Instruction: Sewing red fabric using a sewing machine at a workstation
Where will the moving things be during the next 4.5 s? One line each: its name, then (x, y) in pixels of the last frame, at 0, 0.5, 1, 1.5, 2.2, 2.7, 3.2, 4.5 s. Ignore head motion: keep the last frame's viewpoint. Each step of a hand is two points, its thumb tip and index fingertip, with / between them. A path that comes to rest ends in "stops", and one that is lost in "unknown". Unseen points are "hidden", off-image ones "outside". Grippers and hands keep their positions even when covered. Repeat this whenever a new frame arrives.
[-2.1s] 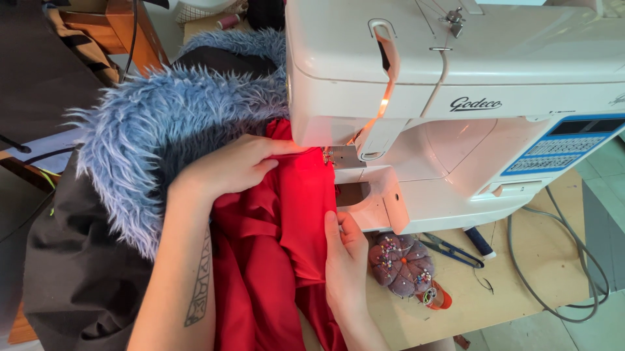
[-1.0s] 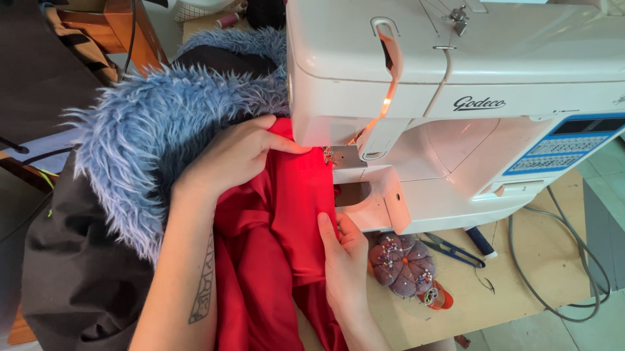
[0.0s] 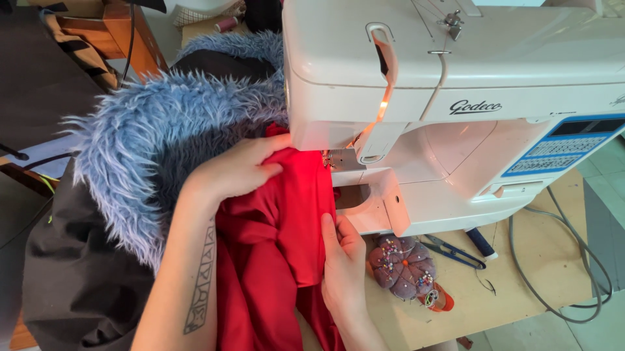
red fabric: (276, 242) (286, 240) (287, 245) (289, 247) (287, 245) (280, 242) (283, 243) (289, 250)
left hand: (274, 167)/(308, 138) (247, 156)/(292, 135) (296, 189)/(285, 170) (309, 187)/(306, 150) (282, 191)/(305, 164) (285, 183)/(301, 128) (268, 149)/(287, 125) (309, 150)/(288, 140)
right hand: (327, 216)/(326, 241) (345, 210)/(333, 231) (335, 215)/(330, 233) (334, 217)/(329, 231) (335, 216)/(328, 229) (336, 213)/(327, 231) (338, 212)/(331, 234) (323, 224)/(321, 241)

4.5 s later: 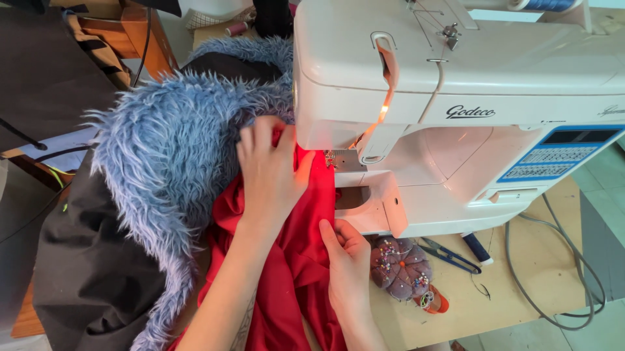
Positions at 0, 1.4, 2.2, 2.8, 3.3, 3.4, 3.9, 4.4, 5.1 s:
red fabric: (290, 246) (282, 241) (278, 239) (285, 242) (285, 255) (286, 254) (282, 248) (282, 243) (283, 238)
left hand: (313, 150)/(293, 140) (301, 192)/(307, 137) (264, 156)/(305, 146) (266, 168)/(293, 135) (310, 244)/(284, 155) (289, 237)/(291, 151) (279, 213)/(285, 152) (270, 198)/(289, 130) (248, 147)/(262, 91)
right hand: (324, 222)/(321, 239) (326, 254)/(334, 239) (326, 253)/(306, 248) (328, 254)/(305, 252) (323, 255)/(300, 242) (325, 256)/(298, 241) (321, 255)/(294, 243) (324, 252)/(299, 240) (321, 256)/(302, 244)

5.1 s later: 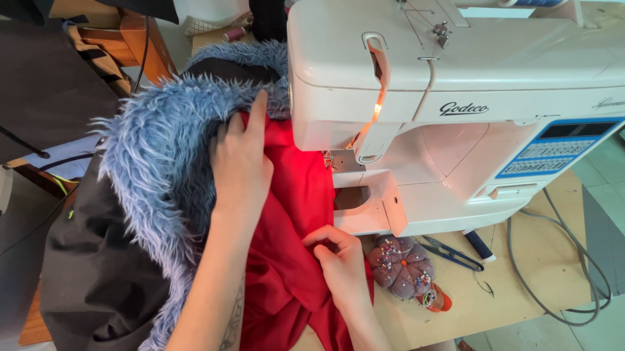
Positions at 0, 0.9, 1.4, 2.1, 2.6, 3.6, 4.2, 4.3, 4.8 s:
left hand: (247, 150)/(260, 94) (304, 173)/(301, 156) (307, 176)/(308, 152) (306, 171)/(309, 152) (308, 183)/(306, 163) (286, 187)/(299, 150) (281, 185)/(306, 162) (283, 182)/(301, 159) (297, 176)/(297, 152)
right hand: (321, 257)/(302, 245) (322, 261)/(303, 250) (322, 255)/(305, 247) (330, 254)/(319, 258) (335, 248)/(329, 261) (337, 246)/(324, 240) (329, 242)/(317, 239) (329, 242)/(316, 240) (335, 229)/(322, 234)

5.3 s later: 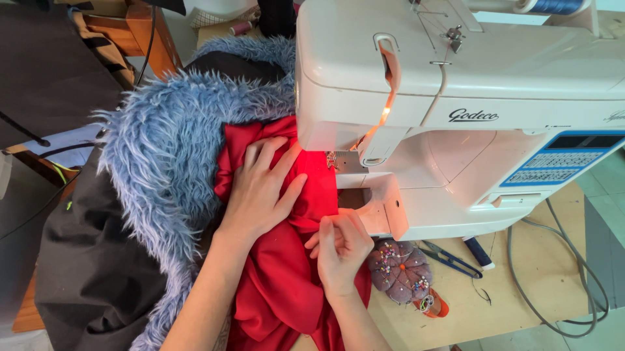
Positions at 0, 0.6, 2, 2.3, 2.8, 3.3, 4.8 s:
red fabric: (283, 240) (284, 238) (279, 234) (282, 227) (283, 228) (281, 234) (283, 234)
left hand: (302, 175)/(297, 147) (283, 186)/(313, 158) (266, 134)/(278, 140) (260, 129)/(279, 125) (264, 126)/(282, 125) (308, 199)/(303, 156) (293, 142)/(293, 136)
right hand: (327, 216)/(318, 232) (327, 209)/(319, 225) (326, 199)/(321, 220) (327, 200)/(334, 231) (331, 201)/(338, 232) (325, 213)/(330, 227) (330, 221)/(321, 235)

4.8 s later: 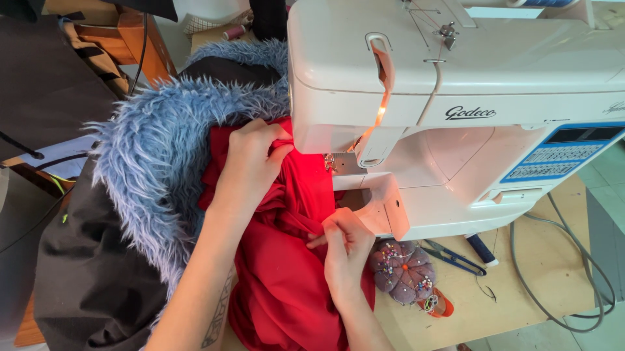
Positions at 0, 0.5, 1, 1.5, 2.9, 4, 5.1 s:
left hand: (290, 146)/(290, 140) (286, 136)/(276, 146) (293, 160)/(288, 144) (279, 193)/(306, 140) (258, 145)/(280, 147) (315, 174)/(294, 165) (322, 189)/(302, 167)
right hand: (330, 224)/(322, 239) (335, 222)/(329, 246) (326, 220)/(334, 236) (335, 234)/(326, 230) (336, 234)/(325, 228) (316, 223)/(330, 233) (329, 221)/(326, 226)

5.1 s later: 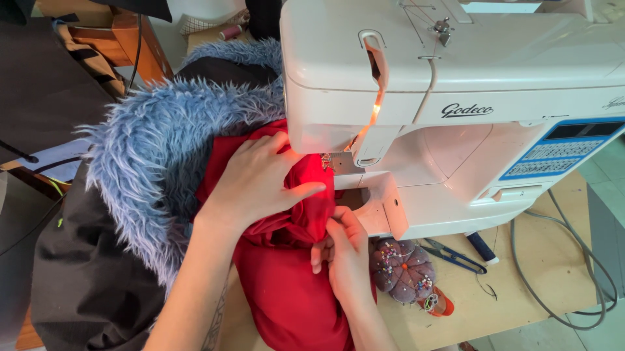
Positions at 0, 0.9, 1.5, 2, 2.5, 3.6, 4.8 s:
left hand: (318, 189)/(298, 167) (269, 182)/(291, 165) (258, 165)/(286, 144) (249, 160)/(287, 140) (247, 149)/(283, 125) (258, 146)/(286, 127) (293, 193)/(290, 159)
right hand: (326, 221)/(323, 226) (322, 234)/(319, 234) (328, 236)/(336, 234) (311, 229)/(313, 231) (322, 239)/(325, 235) (329, 244)/(309, 233) (318, 222)/(313, 245)

